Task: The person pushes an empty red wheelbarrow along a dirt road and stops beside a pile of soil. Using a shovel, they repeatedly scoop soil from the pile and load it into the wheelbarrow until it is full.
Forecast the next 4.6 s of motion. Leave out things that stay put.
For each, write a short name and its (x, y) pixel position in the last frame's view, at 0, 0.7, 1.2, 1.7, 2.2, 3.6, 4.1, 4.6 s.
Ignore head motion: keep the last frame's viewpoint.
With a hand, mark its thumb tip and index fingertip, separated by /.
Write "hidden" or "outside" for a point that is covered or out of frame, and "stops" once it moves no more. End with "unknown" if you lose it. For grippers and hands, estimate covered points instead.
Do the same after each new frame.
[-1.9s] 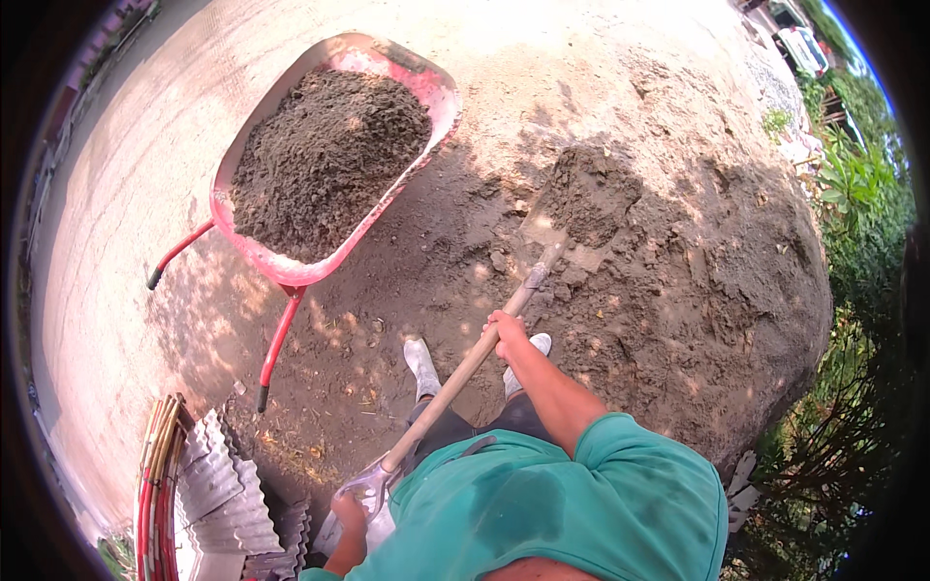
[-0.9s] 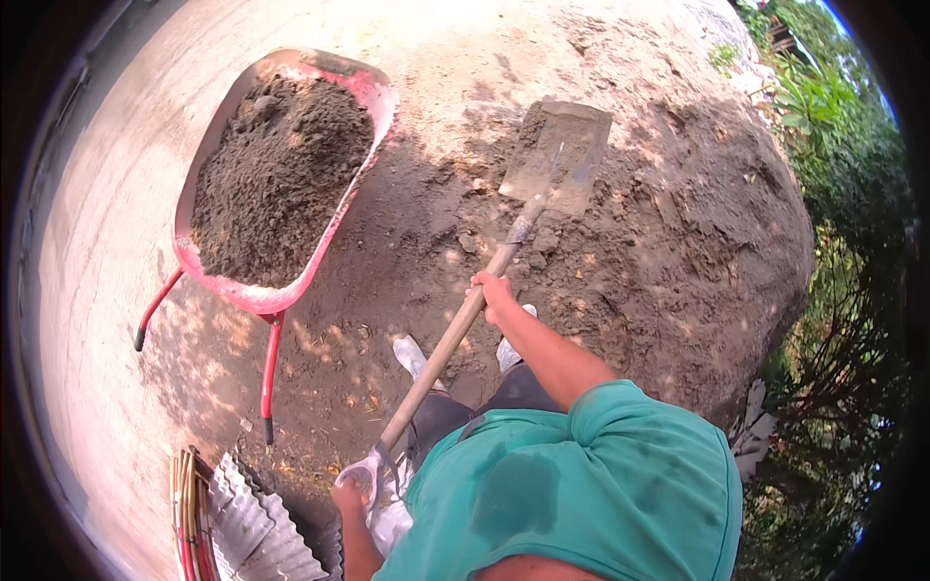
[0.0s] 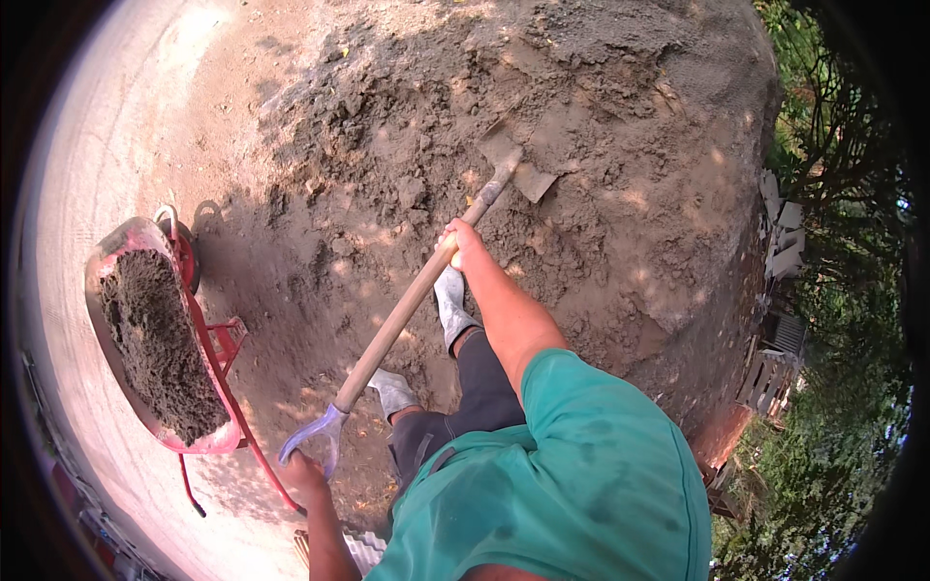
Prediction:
wooden-handled shovel with D-grip: (436, 264) (406, 331) (247, 354) (289, 341) (351, 375) (345, 350) (230, 373) (331, 346)
left hand: (297, 451)/(299, 453) (387, 529)/(389, 527) (417, 506)/(420, 502) (393, 519)/(395, 518) outside (413, 532)/(412, 530) (422, 509)/(426, 510) (394, 528)/(396, 525)
right hand: (449, 224)/(450, 229) (391, 341)/(396, 339) (243, 385)/(242, 362) (274, 367)/(277, 351) (332, 391)/(335, 394) (336, 369)/(343, 354) (229, 399)/(223, 363) (306, 366)/(316, 345)

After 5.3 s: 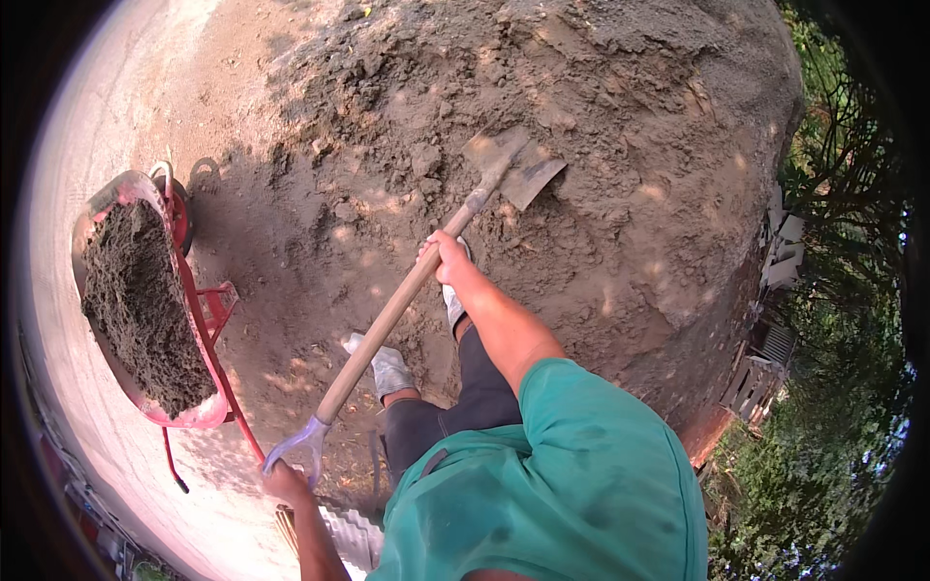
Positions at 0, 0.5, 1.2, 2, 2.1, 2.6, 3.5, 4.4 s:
wooden-handled shovel with D-grip: (421, 270) (453, 301) (291, 348) (353, 350) (369, 345) (372, 313) (429, 340) (261, 383)
left hand: (275, 470)/(280, 473) (341, 477)/(343, 476) (428, 512)/(426, 512) (375, 510)/(374, 509) (353, 518)/(351, 517) (279, 524)/(283, 524) (378, 509)/(376, 506) (451, 512)/(451, 510)
right hand: (421, 240)/(422, 245) (454, 268)/(458, 272) (287, 373)/(290, 360) (336, 310)/(341, 307) (359, 306)/(364, 306) (363, 305)/(364, 309) (417, 317)/(421, 319) (265, 418)/(262, 404)

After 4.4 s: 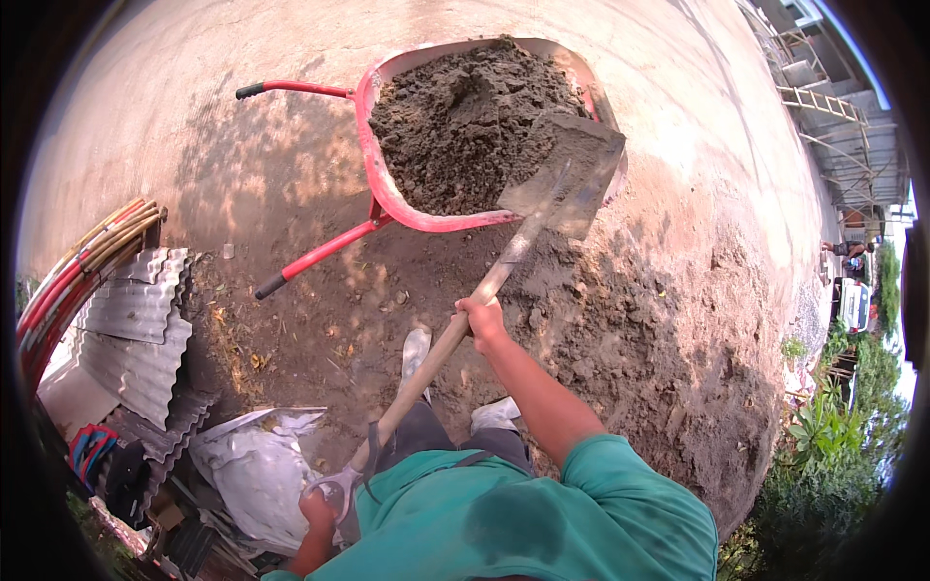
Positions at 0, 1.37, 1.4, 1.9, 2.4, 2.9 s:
wooden-handled shovel with D-grip: (481, 295) (558, 389) (557, 391) (495, 428) (481, 326) (490, 296)
left hand: (318, 489)/(319, 488) (446, 341)/(440, 344) (443, 345)/(437, 348) (297, 426)/(294, 425) (292, 476)/(292, 477) (299, 477)/(299, 475)
right hand: (461, 304)/(471, 300) (566, 381)/(564, 383) (565, 383)/(563, 385) (511, 412)/(511, 415) (467, 328)/(472, 328) (475, 298)/(479, 299)

